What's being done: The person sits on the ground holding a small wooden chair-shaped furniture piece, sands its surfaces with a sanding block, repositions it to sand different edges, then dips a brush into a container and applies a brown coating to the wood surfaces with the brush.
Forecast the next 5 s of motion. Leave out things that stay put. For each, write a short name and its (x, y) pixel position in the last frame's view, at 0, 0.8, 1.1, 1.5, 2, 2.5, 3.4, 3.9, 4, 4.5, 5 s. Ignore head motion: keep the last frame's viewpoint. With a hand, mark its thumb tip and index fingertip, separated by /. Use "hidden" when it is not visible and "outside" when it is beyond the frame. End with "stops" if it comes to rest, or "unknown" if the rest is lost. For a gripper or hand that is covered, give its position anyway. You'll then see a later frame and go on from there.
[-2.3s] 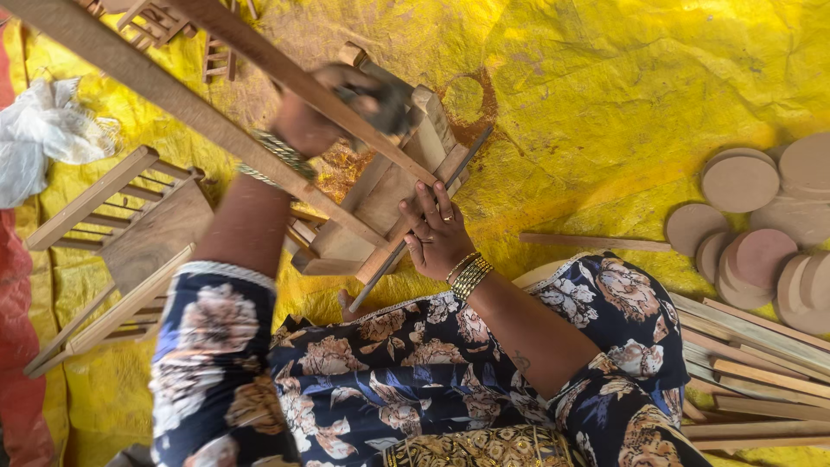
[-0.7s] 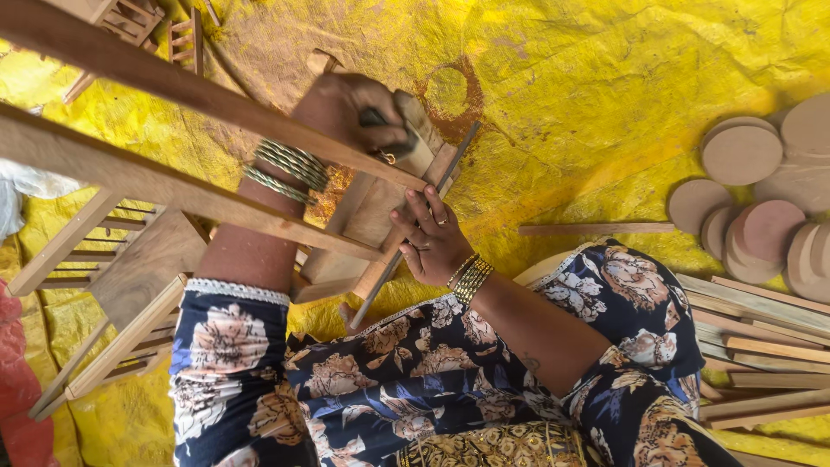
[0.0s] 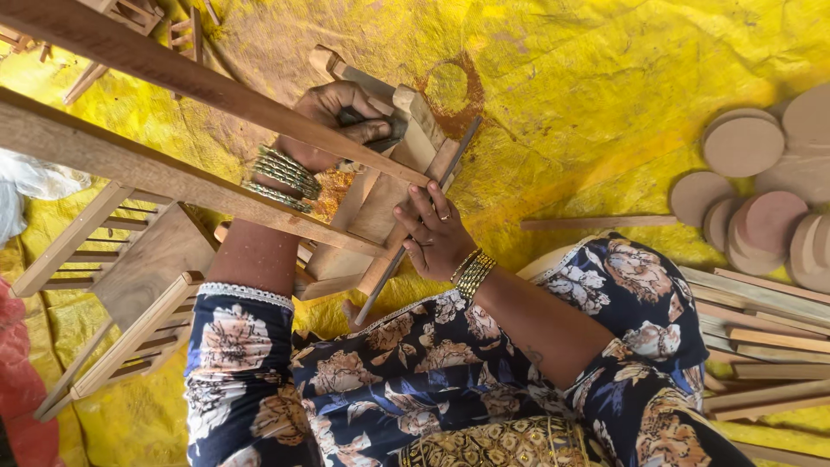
gray folded sanding pad: (379, 127) (354, 187) (370, 176) (359, 179) (353, 183) (318, 162) (333, 162) (318, 170) (317, 149) (366, 116) (280, 298)
left hand: (380, 127)/(375, 120) (362, 196)/(349, 164) (393, 198)/(381, 168) (382, 175)/(373, 183) (367, 184)/(357, 167) (343, 163)/(303, 152) (318, 139)/(320, 155) (329, 164)/(310, 150) (318, 127)/(301, 130) (377, 128)/(352, 107) (272, 303)/(242, 291)
right hand: (408, 239)/(398, 207) (411, 237)/(400, 205) (413, 239)/(403, 206) (412, 236)/(402, 204) (409, 234)/(399, 203) (409, 230)/(398, 199) (409, 232)/(399, 198) (401, 234)/(389, 205) (399, 235)/(388, 204) (402, 237)/(393, 205) (386, 278)/(386, 249)

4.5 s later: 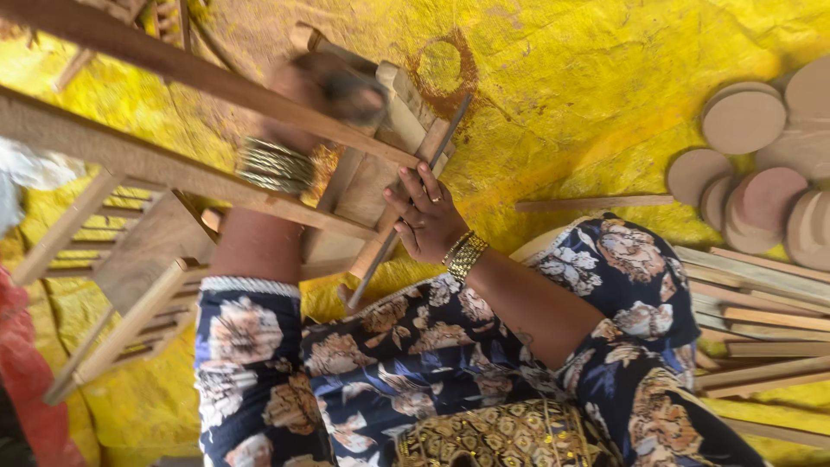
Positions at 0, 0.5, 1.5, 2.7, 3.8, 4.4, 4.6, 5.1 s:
wooden chair-shaped cart with two long poles and metal axle: (363, 176) (370, 171) (398, 148) (399, 146) (402, 129) (402, 125) (402, 125) (397, 130)
gray folded sanding pad: (358, 99) (276, 284) (477, 54) (447, 133) (450, 76) (492, 88) (490, 83) (457, 147)
left hand: (369, 111)/(344, 89) (267, 289)/(238, 277) (384, 209)/(341, 196) (386, 193)/(336, 183) (394, 187)/(347, 172) (397, 186)/(350, 165) (398, 185)/(350, 165) (392, 190)/(343, 170)
right hand: (398, 222)/(388, 189) (381, 263)/(380, 233) (488, 78)/(471, 57) (458, 153)/(427, 145) (491, 88)/(469, 71) (482, 128)/(454, 102) (473, 115)/(466, 99) (438, 187)/(434, 191)

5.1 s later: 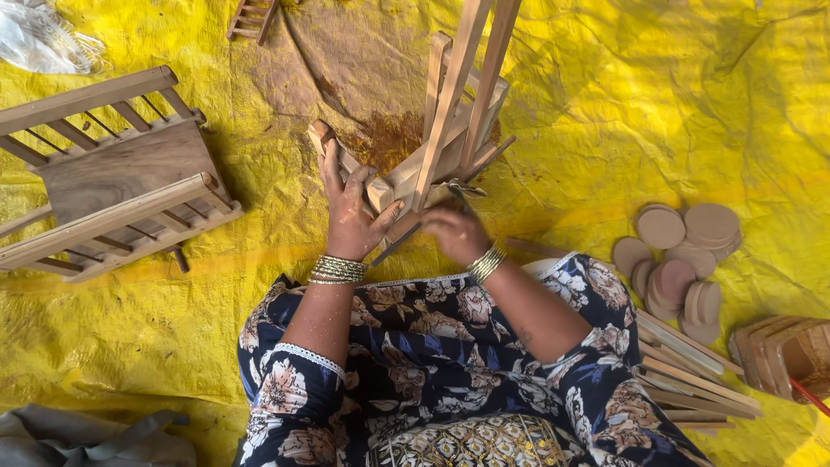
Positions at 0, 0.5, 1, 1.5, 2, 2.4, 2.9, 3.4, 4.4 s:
gray folded sanding pad: (456, 195) (468, 178) (462, 182) (538, 157) (493, 178) (473, 200) (445, 208) (464, 202) (400, 272)
left hand: (404, 203)/(372, 170) (403, 203)/(374, 169) (402, 203)/(374, 171) (406, 216)/(382, 185) (403, 206)/(377, 173) stops
right hand: (429, 222)/(425, 224) (464, 189)/(457, 177) (460, 194)/(448, 185) (526, 184)/(512, 161) (480, 190)/(464, 182) (483, 203)/(470, 192) (443, 213)/(452, 186) (482, 222)/(458, 194) (416, 260)/(401, 256)

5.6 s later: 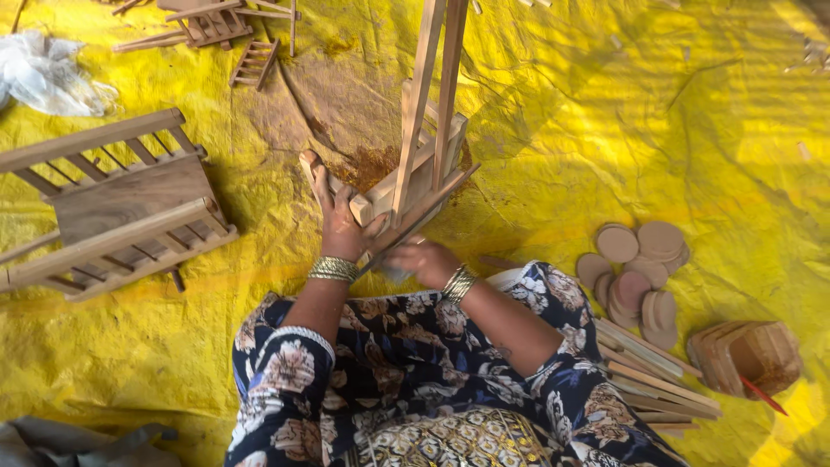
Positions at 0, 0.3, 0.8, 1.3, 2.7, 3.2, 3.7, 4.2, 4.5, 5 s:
wooden chair-shaped cart with two long poles and metal axle: (405, 175) (401, 173) (382, 165) (366, 168) (375, 168) (374, 165) (371, 167) (378, 165) stops
gray folded sanding pad: (394, 266) (443, 183) (467, 182) (434, 185) (408, 233) (434, 232) (408, 258) (397, 266) (393, 285) (411, 251)
left hand: (387, 219)/(356, 188) (379, 212)/(352, 175) (351, 174)/(320, 159) (323, 167)/(292, 155) (340, 173)/(302, 151) (336, 167)/(296, 145) (333, 170)/(293, 144) (344, 164)/(305, 138) stops
right hand: (408, 250)/(384, 249) (445, 178)/(441, 175) (472, 179)/(472, 163) (430, 190)/(434, 162) (409, 243)/(395, 231) (426, 230)/(423, 221) (406, 257)/(401, 249) (385, 263)/(387, 263) (399, 286)/(399, 284) (412, 257)/(403, 236)

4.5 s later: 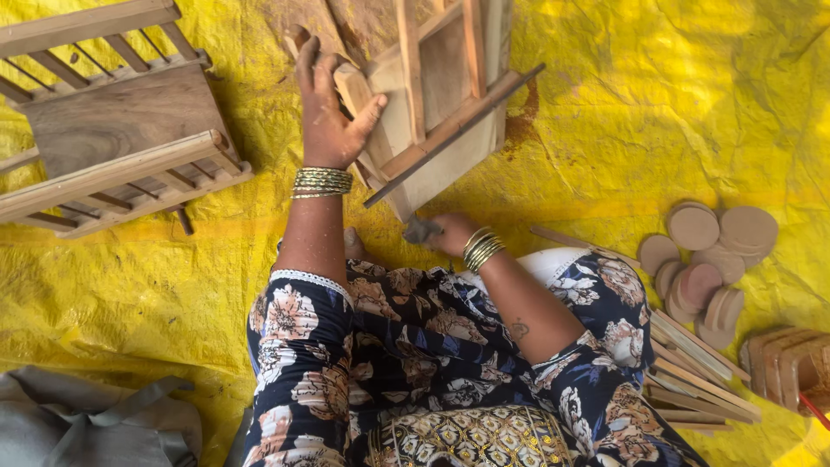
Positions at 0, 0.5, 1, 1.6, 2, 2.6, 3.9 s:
wooden chair-shaped cart with two long poles and metal axle: (425, 96) (426, 97) (436, 99) (443, 101) (427, 100) (437, 108) (450, 109)
gray folded sanding pad: (419, 232) (443, 197) (397, 240) (390, 191) (409, 194) (396, 192) (414, 211)
left hand: (389, 93)/(340, 48) (387, 96)/(340, 53) (389, 125)/(349, 63) (418, 148)/(366, 84) (405, 114)/(345, 85) (416, 143)/(360, 105) (434, 145)/(379, 105)
right hand: (425, 234)/(426, 232) (443, 204)/(436, 178) (403, 248)/(392, 229) (397, 209)/(396, 169) (412, 222)/(410, 182) (400, 212)/(404, 168) (421, 227)/(419, 186)

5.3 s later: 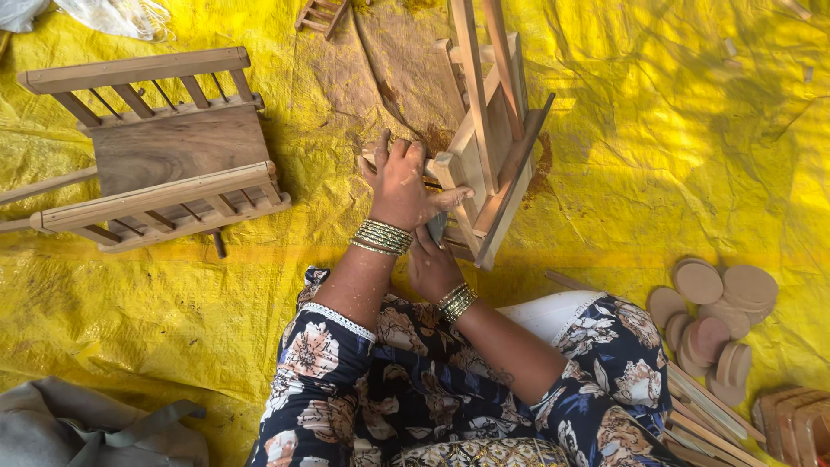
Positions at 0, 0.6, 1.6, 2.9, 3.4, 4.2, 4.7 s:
wooden chair-shaped cart with two long poles and metal axle: (480, 153) (472, 150) (470, 149) (456, 149) (453, 154) (469, 164) (488, 165)
gray folded sanding pad: (434, 228) (418, 227) (512, 202) (474, 241) (514, 205) (529, 195) (508, 222)
left hand: (467, 198)/(423, 155) (453, 188)/(408, 150) (454, 189)/(412, 152) (434, 189)/(391, 147) (428, 190)/(392, 149) (447, 208)/(422, 170) (479, 227)/(461, 188)
right hand: (411, 257)/(412, 234) (411, 249)/(409, 218) (492, 240)/(504, 201) (475, 258)/(470, 239) (525, 221)/(523, 195) (547, 221)/(546, 202) (490, 246)/(503, 215)

